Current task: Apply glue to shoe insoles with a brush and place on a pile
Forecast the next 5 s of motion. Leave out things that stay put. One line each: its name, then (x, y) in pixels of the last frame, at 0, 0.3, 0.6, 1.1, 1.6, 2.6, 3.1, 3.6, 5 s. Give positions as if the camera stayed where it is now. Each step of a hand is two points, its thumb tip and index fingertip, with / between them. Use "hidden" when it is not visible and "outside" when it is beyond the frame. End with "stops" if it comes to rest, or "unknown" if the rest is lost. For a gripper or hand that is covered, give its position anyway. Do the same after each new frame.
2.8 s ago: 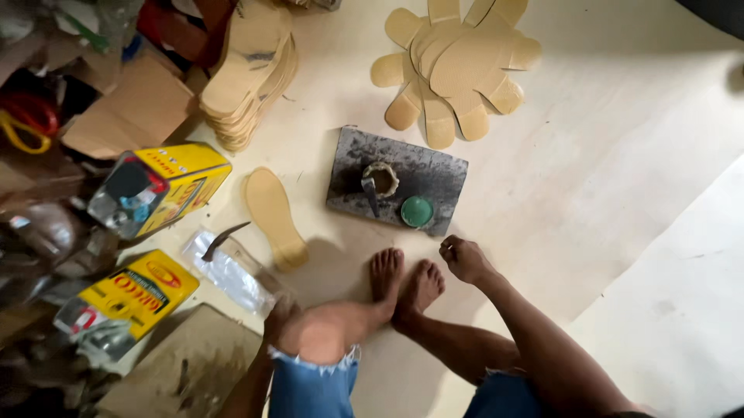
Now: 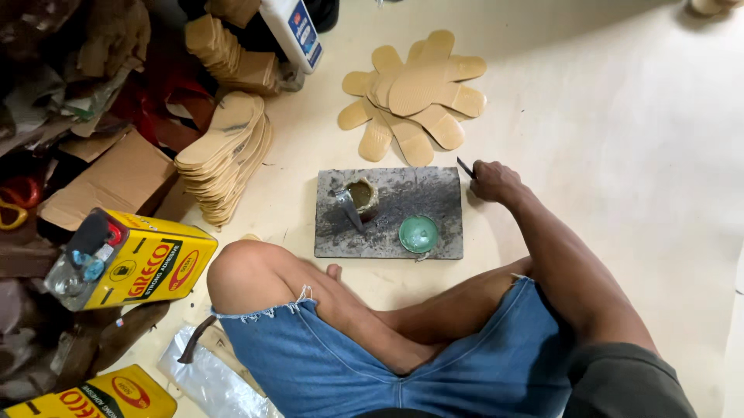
short black stick tool: (467, 170) (457, 159) (464, 175) stops
round green lid: (418, 235) (418, 235) (410, 241) (479, 217) stops
small crusty glue jar: (359, 195) (359, 195) (359, 195) (359, 195) (359, 201) (420, 210) (421, 210) (425, 204) (425, 204)
black glue brush: (350, 211) (350, 211) (350, 211) (350, 211) (352, 213) (410, 225) (425, 224) (433, 222) (434, 217)
tan textured insole: (242, 254) (242, 254) (242, 254) (242, 254) (242, 254) (242, 254) (242, 254) (242, 254) (250, 295)
right hand: (469, 186)/(476, 180) (442, 183)/(446, 166) (411, 259)/(390, 214) (463, 243)/(464, 192) (439, 221)/(443, 201) (421, 244)/(412, 226) (424, 230)/(425, 221) (433, 224)/(437, 216) (431, 217)/(433, 209)

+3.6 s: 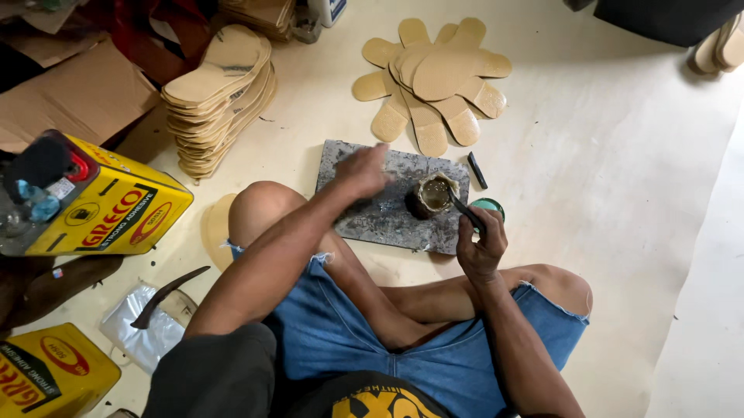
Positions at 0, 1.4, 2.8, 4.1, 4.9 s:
black glue brush: (465, 210) (466, 204) (474, 189) (437, 191) (456, 175)
tan textured insole: (217, 230) (231, 256) (350, 103) (367, 101) (371, 110)
left hand: (387, 183)/(386, 152) (236, 273)/(213, 259) (362, 136)/(362, 103) (387, 152)/(400, 118) (385, 173)/(398, 131)
right hand: (466, 212)/(471, 205) (464, 204)/(466, 197) (463, 190)/(466, 187) (441, 179)/(443, 171) (455, 168)/(456, 162)

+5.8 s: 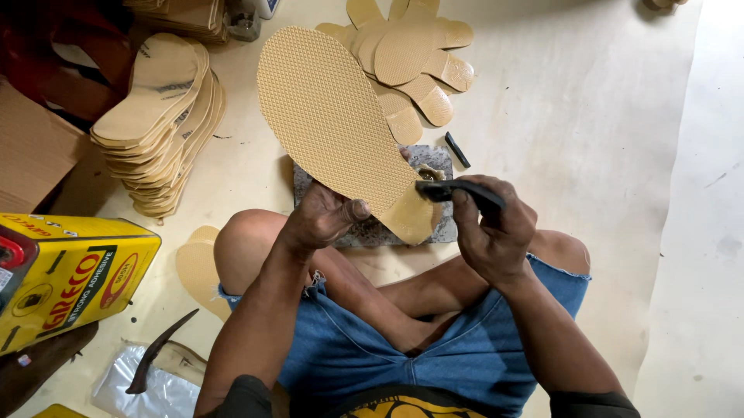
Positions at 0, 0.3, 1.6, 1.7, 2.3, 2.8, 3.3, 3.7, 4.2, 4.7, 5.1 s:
black glue brush: (458, 190) (459, 189) (428, 219) (433, 214) (461, 186) (436, 213) (477, 193) (430, 217) (416, 228) (457, 222) (438, 231)
tan textured insole: (343, 132) (345, 134) (336, 134) (337, 134) (343, 137) (338, 132) (347, 135) (350, 136) (361, 140) (373, 151) (362, 149)
left hand: (374, 205)/(377, 151) (376, 206)/(382, 151) (386, 202)/(386, 154) (385, 201)/(387, 156) (384, 204)/(384, 151) (384, 202)/(387, 155) (383, 189)/(389, 146) (365, 182)/(376, 147) (360, 173)/(369, 139) (346, 167)/(381, 148) (334, 156)/(381, 147)
right hand: (460, 193)/(462, 183) (461, 189)/(462, 180) (422, 220)/(421, 211) (423, 220)/(420, 212) (466, 185)/(461, 177) (432, 211)/(429, 201) (472, 198)/(465, 191) (428, 210)/(423, 200) (423, 218)/(407, 212) (446, 216)/(439, 207) (436, 223)/(425, 213)

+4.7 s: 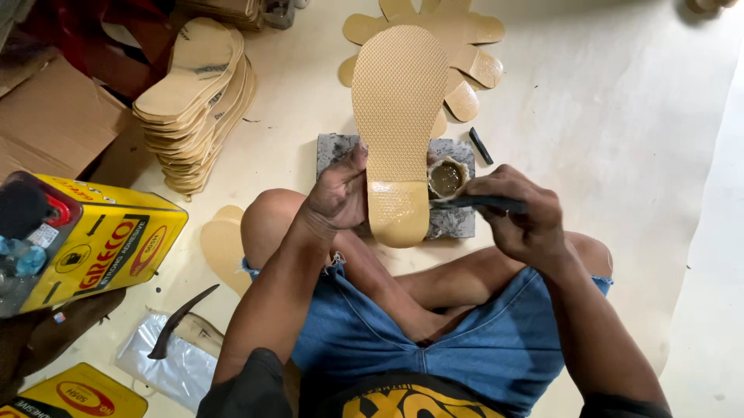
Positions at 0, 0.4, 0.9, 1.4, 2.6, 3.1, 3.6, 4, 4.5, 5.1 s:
black glue brush: (479, 203) (460, 212) (460, 164) (457, 226) (455, 204) (480, 167) (486, 167) (465, 175) (505, 179) (457, 231)
tan textured insole: (398, 134) (387, 131) (392, 132) (361, 114) (365, 113) (362, 112) (319, 94) (322, 96) (356, 103) (368, 117)
left hand: (370, 148)/(406, 131) (359, 137)/(406, 131) (359, 133)/(404, 121) (348, 122)/(366, 118) (370, 142)/(372, 110) (361, 137)/(367, 126) (354, 130)/(336, 93) (355, 127)/(329, 94) (367, 136)/(363, 101) (377, 142)/(384, 111)
right hand: (469, 197)/(462, 187) (458, 204)/(448, 194) (462, 173)/(458, 162) (462, 208)/(464, 199) (451, 195)/(450, 183) (485, 169)/(478, 168) (488, 166)/(488, 169) (451, 178)/(454, 178) (492, 177)/(486, 180) (463, 222)/(439, 212)

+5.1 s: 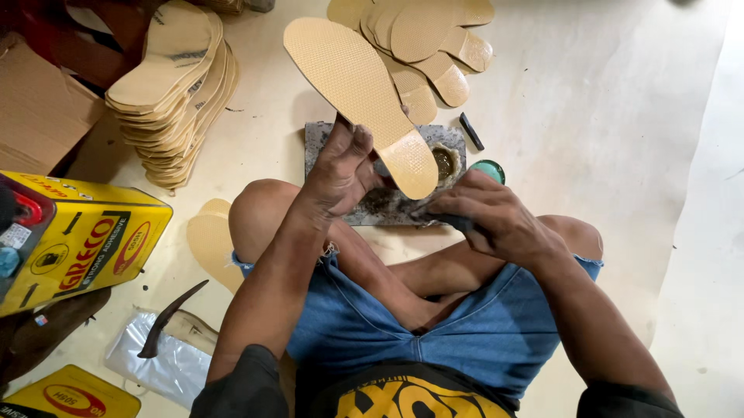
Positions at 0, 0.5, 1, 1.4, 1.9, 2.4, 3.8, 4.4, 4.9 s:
black glue brush: (453, 221) (468, 219) (476, 181) (454, 191) (450, 180) (538, 168) (514, 152) (527, 171) (494, 175)
tan textured insole: (359, 103) (374, 108) (386, 113) (365, 106) (356, 90) (322, 100) (422, 10) stops
tan textured insole: (209, 246) (209, 246) (209, 246) (209, 246) (209, 246) (209, 246) (209, 246) (209, 246) (222, 267)
left hand: (369, 130)/(375, 97) (362, 132)/(381, 101) (358, 137)/(398, 119) (346, 124)/(377, 97) (351, 122)/(366, 90) (309, 77)/(307, 76) (433, 40)/(430, 51) (124, 215)/(160, 231) (250, 292)/(217, 281)
right hand: (459, 211)/(435, 202) (461, 215)/(445, 208) (473, 184)/(456, 174) (449, 192)/(443, 178) (450, 183)/(448, 175) (535, 166)/(534, 164) (518, 151)/(509, 150) (521, 177)/(521, 164) (497, 173)/(501, 167)

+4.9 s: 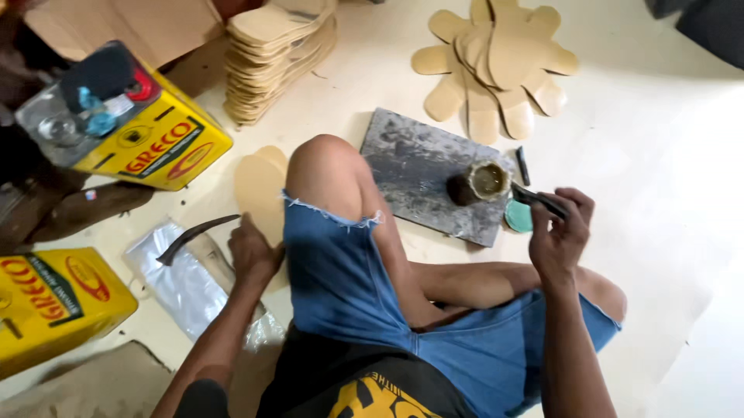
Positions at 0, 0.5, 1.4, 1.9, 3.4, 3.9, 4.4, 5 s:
black glue brush: (539, 200) (543, 162) (538, 183) (510, 198) (536, 188) (519, 196) (541, 182) (544, 181)
tan textured insole: (260, 203) (230, 141) (444, 110) (447, 107) (448, 113) (444, 109) (447, 111) (457, 108)
left hand: (275, 235)/(249, 216) (222, 160)/(256, 146) (473, 165)/(488, 115) (478, 167)/(497, 120) (475, 179)/(500, 133) (483, 175)/(494, 163) (480, 170)/(496, 147) (476, 152)/(494, 122)
right hand: (543, 198)/(548, 194) (540, 169)/(545, 163) (536, 187)/(539, 184) (515, 189)/(518, 181) (535, 185)/(537, 178) (515, 193)/(517, 187) (535, 189)/(531, 183) (543, 184)/(538, 178)

